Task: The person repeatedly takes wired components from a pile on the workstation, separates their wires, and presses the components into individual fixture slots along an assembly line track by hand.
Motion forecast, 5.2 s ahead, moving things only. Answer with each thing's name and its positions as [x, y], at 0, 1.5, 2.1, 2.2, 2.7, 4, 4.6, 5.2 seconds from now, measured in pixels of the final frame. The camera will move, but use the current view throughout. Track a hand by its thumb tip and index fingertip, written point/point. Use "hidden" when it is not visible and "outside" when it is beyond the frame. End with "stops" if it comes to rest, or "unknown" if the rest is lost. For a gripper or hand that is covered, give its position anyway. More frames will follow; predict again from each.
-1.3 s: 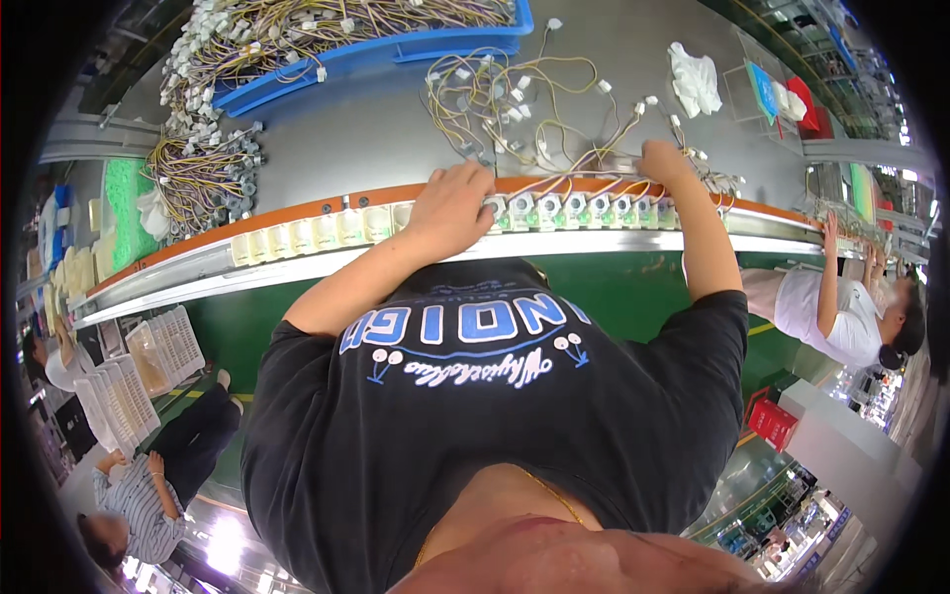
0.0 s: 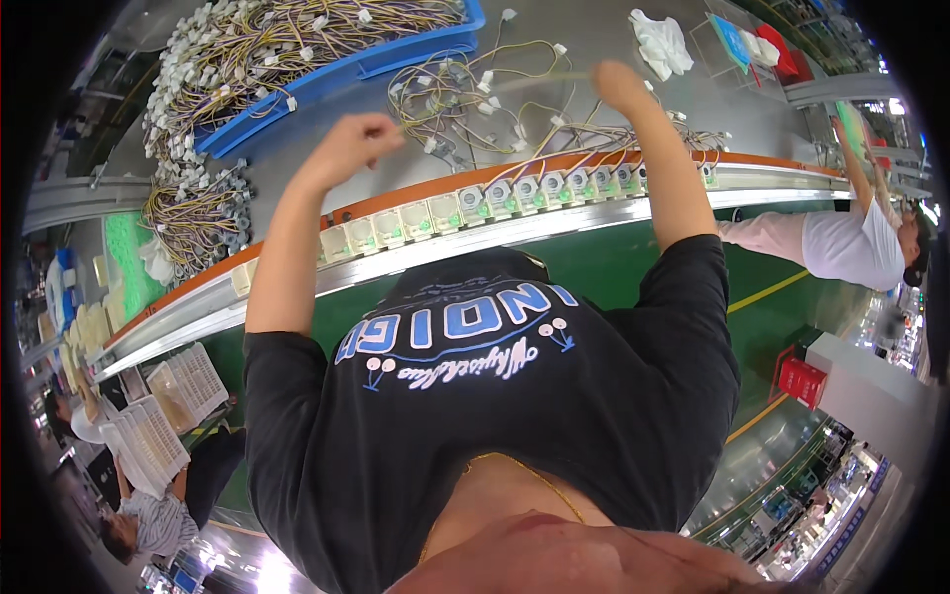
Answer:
gray component with yellow and purple wires: [389, 132] [430, 178] [428, 207] [424, 214] [424, 212] [444, 206] stops
gray component with yellow and purple wires: hidden hidden hidden hidden hidden hidden [423, 84] outside
left hand: [399, 134]/[397, 132] [447, 195]/[439, 169] [441, 230]/[433, 191] [441, 229]/[434, 190] [440, 229]/[433, 188] [438, 213]/[433, 194] [363, 136]/[352, 109] [334, 8]/[348, 10]
right hand: [592, 77]/[595, 67] [450, 180]/[439, 166] [457, 214]/[444, 202] [456, 211]/[445, 200] [453, 214]/[445, 202] [599, 126]/[599, 120] [402, 36]/[407, 46] outside

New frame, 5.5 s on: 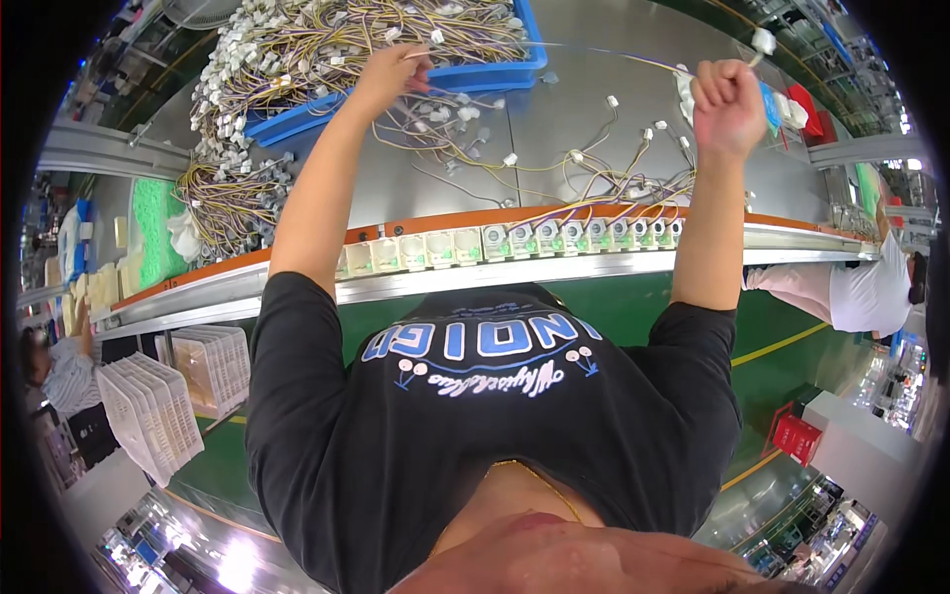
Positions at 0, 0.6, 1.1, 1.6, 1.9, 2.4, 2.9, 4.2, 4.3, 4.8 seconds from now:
gray component with yellow and purple wires: [534, 46] [508, 171] [481, 192] [472, 216] [468, 219] [450, 248] hidden [467, 237] stops
left hand: [424, 54]/[427, 64] [519, 188]/[520, 162] [495, 204]/[483, 182] [486, 229]/[472, 205] [470, 248]/[462, 209] [466, 263]/[460, 221] [458, 244]/[455, 219] [455, 245]/[454, 222] [455, 243]/[454, 218] [413, 147]/[402, 117]
right hand: [743, 69]/[729, 86] [514, 160]/[512, 163] [494, 187]/[500, 192] [485, 218]/[479, 208] [478, 223]/[476, 213] [473, 249]/[467, 239] [462, 249]/[461, 241] [490, 122]/[486, 118] [454, 136]/[450, 130] [409, 82]/[404, 95]

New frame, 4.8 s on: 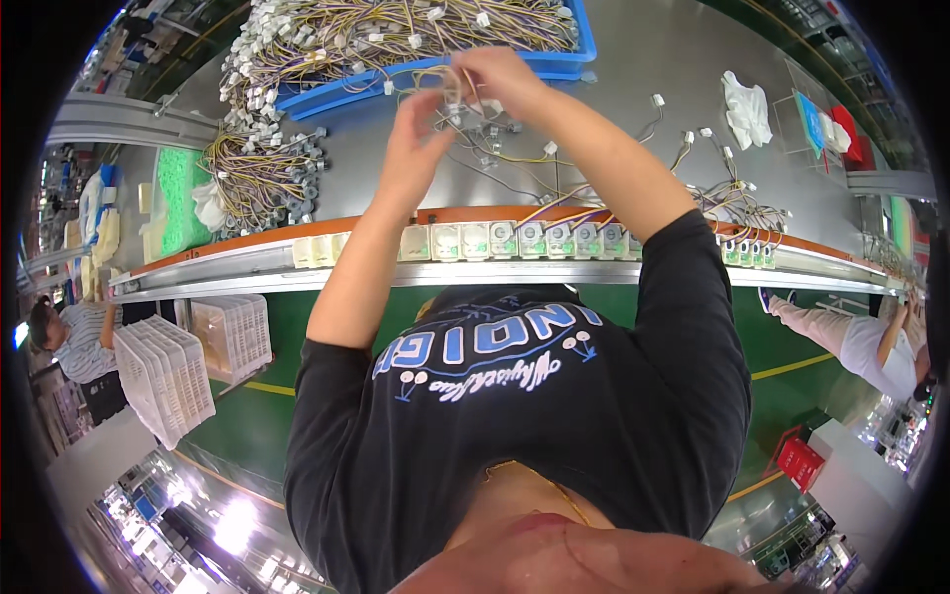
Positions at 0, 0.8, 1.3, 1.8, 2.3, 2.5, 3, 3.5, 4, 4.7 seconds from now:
gray component with yellow and purple wires: [453, 101] [414, 229] [397, 166] [476, 174] [473, 199] [481, 203] [482, 236] [478, 232] [491, 230] hidden
left hand: [452, 133]/[442, 101] [411, 241]/[408, 237] [395, 180]/[391, 167] [478, 199]/[479, 174] [479, 220]/[471, 191] [480, 235]/[477, 200] [474, 256]/[470, 218] [471, 245]/[467, 218] [466, 228]/[469, 208] [371, 589]/outside
right hand: [451, 65]/[445, 78] [517, 10]/[501, 20] [648, 75]/[643, 84] [491, 176]/[494, 178] [479, 207]/[478, 200] [482, 213]/[479, 205] [487, 239]/[477, 227] [482, 239]/[476, 226] [609, 147]/[618, 141] [535, 154]/[538, 146]

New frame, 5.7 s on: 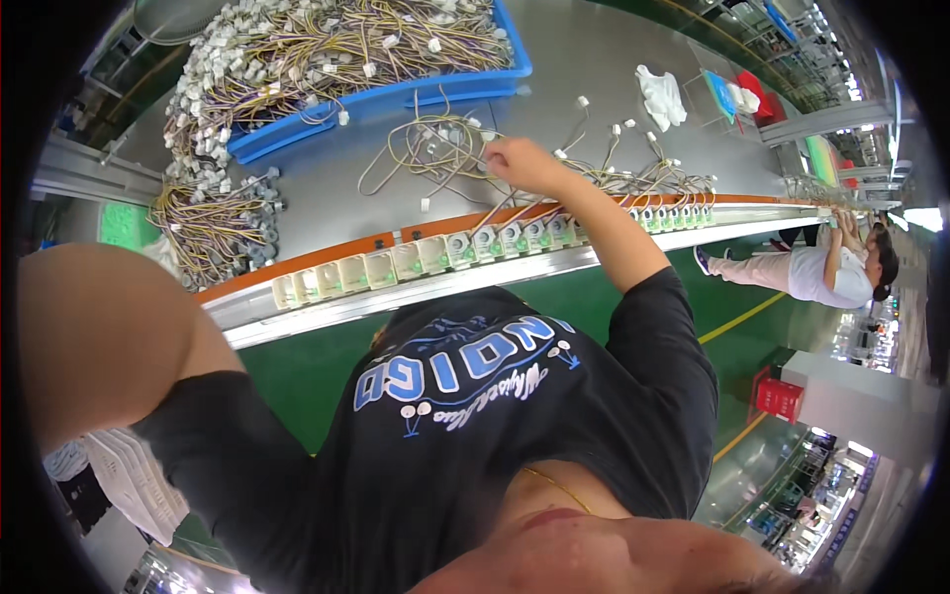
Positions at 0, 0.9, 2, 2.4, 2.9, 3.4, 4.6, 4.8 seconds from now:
gray component with yellow and purple wires: hidden hidden [383, 87] [431, 145] [421, 184] [425, 211] [418, 254] [414, 256]
right hand: [490, 166]/[492, 161] [469, 141]/[477, 135] [449, 73]/[457, 86] [553, 136]/[557, 131] [435, 196]/[428, 193] [440, 206]/[440, 206] [440, 257]/[432, 245] [435, 260]/[429, 252]

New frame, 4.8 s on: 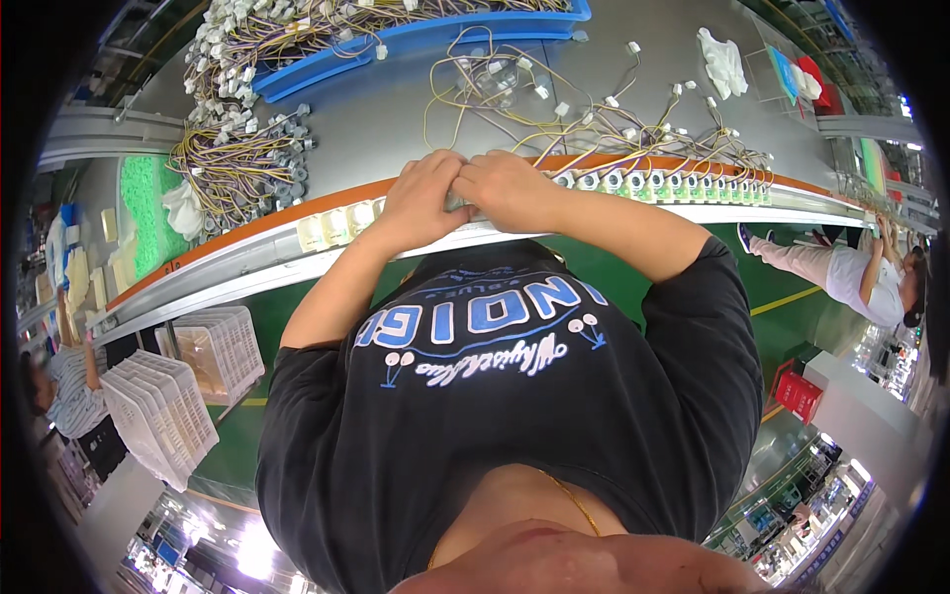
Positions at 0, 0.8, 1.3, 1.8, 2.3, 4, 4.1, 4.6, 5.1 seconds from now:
gray component with yellow and purple wires: [456, 199] [477, 190] stops
gray component with yellow and purple wires: hidden hidden [450, 12] [361, 35] [478, 128] [433, 200] [428, 205] [428, 205] [448, 195]
left hand: [470, 206]/[466, 172] [463, 196]/[464, 177] [458, 35]/outside [375, 45]/[380, 46] [488, 141]/[485, 116] [445, 223]/[439, 179] [448, 224]/[441, 177] [447, 215]/[440, 174] [444, 200]/[438, 184]
right hand: [478, 204]/[472, 195] [484, 89]/[485, 75] outside [648, 5]/[644, 12] [497, 113]/[491, 108] [461, 202]/[453, 193] [457, 207]/[451, 199] [455, 205]/[448, 195] [617, 114]/[625, 113]

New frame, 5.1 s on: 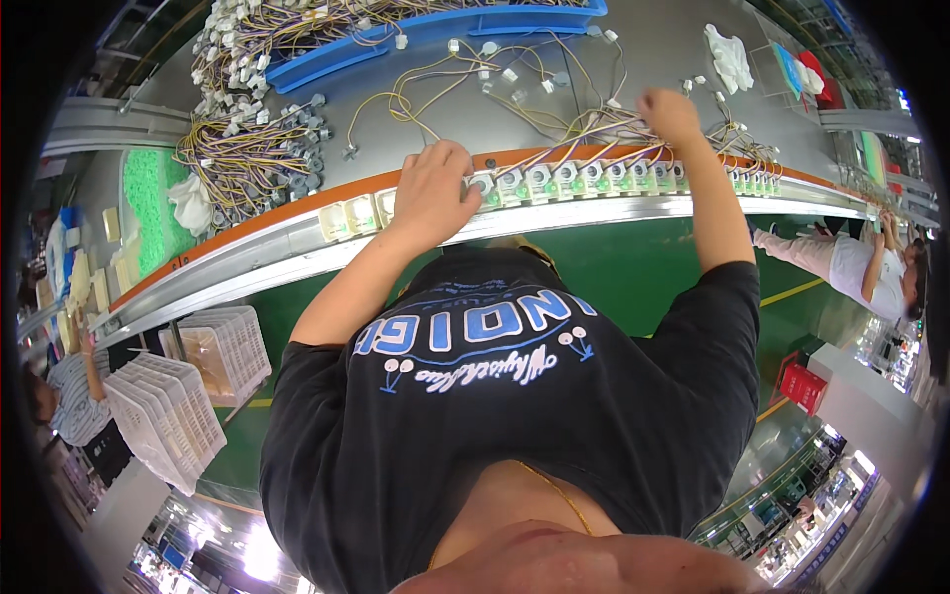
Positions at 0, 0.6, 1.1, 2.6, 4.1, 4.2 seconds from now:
gray component with yellow and purple wires: hidden hidden [546, 85] [473, 22] [441, 157] [443, 159]
left hand: [473, 189]/[467, 172] [464, 186]/[465, 163] [468, 179]/[468, 164] [365, 12]/[367, 5] [453, 186]/[441, 156] [451, 190]/[442, 157]
right hand: [636, 107]/[642, 106] [539, 74]/[542, 73] [531, 69]/[537, 76] [718, 82]/[708, 88] [451, 164]/[451, 154] [452, 165]/[452, 155]

